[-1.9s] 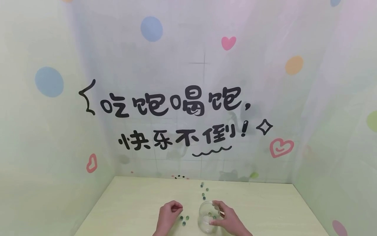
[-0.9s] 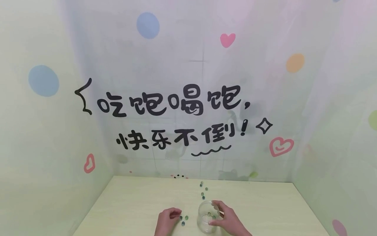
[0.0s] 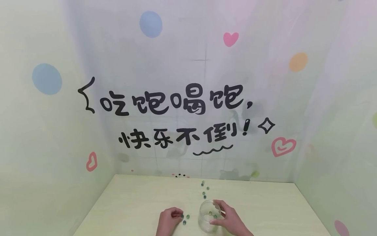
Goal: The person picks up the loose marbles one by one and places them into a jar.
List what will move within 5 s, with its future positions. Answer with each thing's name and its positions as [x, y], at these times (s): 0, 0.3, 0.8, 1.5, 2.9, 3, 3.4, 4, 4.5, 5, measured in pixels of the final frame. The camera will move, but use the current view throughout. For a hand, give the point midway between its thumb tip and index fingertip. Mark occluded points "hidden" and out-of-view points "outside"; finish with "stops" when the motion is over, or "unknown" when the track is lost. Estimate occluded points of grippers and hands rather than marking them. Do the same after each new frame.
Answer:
dark green glass marble: [182, 216] [182, 216] [182, 215] [183, 211] [192, 207] [193, 207] [195, 206] [201, 205] [201, 205] hidden
left hand: [178, 215] [178, 214] [177, 213] [178, 209] [188, 206] [188, 206] [191, 205] [196, 204] [195, 203] [186, 206]

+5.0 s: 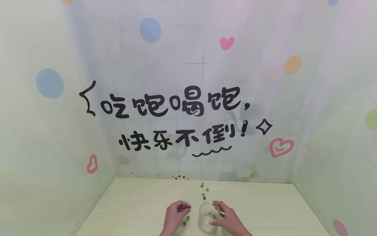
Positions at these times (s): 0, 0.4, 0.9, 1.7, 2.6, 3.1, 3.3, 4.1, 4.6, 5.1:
blue-green glass marble: [184, 224] [184, 224] [184, 224] [184, 224] [185, 222] [185, 220] [185, 218] [191, 210] [196, 210] [201, 209]
left hand: [185, 207] [182, 210] [179, 216] [180, 220] [179, 220] [180, 218] [181, 215] [187, 209] [191, 208] [196, 207]

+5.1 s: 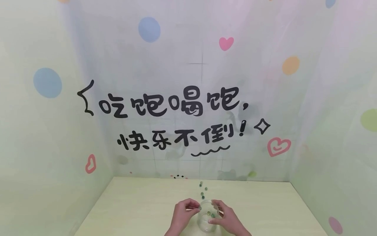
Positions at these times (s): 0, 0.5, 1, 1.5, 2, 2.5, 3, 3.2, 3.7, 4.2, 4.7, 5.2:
left hand: [195, 207] [197, 206] [189, 204] [186, 205] [185, 209] [183, 211] [183, 214] stops

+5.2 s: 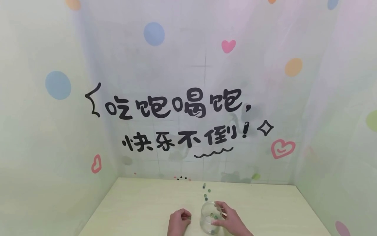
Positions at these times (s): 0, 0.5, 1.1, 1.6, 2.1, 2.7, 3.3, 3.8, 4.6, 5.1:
clear glass jar: [211, 218] [211, 218] [211, 218] [211, 218] [211, 218] [211, 218] [211, 218] [211, 218] [202, 215] [192, 214]
light green glass marble: [190, 218] [192, 216] [198, 208] [201, 208] [205, 208] hidden hidden hidden hidden hidden
left hand: [186, 217] [188, 215] [194, 208] [197, 206] [201, 207] [201, 207] [203, 210] [205, 211] [196, 209] [187, 207]

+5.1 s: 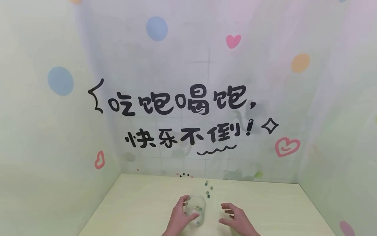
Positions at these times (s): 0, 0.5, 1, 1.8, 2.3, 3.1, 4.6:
clear glass jar: [194, 210] [189, 207] stops
left hand: [189, 204] [183, 200] stops
right hand: [215, 211] [215, 210] [215, 208] [216, 197] [216, 191] [211, 192] [206, 194]

